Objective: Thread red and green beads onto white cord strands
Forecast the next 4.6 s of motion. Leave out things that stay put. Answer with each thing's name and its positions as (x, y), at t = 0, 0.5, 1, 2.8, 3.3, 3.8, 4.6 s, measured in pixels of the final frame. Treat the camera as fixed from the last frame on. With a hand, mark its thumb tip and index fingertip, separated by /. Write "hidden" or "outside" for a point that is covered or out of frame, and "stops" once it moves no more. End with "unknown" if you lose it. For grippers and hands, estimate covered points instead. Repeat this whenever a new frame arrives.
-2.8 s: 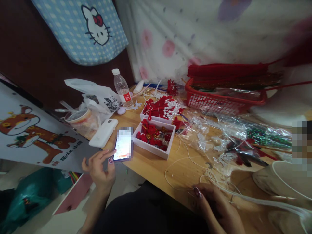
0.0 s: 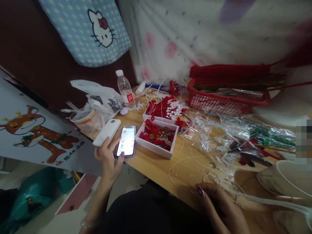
left hand: (122, 150)/(117, 138) (117, 158)/(118, 146) (118, 156)/(119, 146) (115, 163)/(121, 150) (122, 157)/(122, 145) (115, 166)/(119, 152) (120, 158)/(122, 147)

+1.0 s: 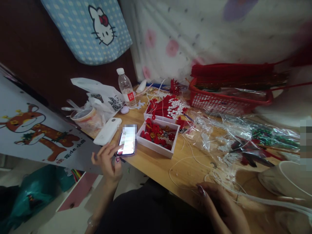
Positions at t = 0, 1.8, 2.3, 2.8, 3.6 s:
left hand: (118, 155)/(120, 145) (115, 162)/(122, 149) (123, 156)/(123, 144) (116, 165)/(119, 151) (121, 157)/(123, 146)

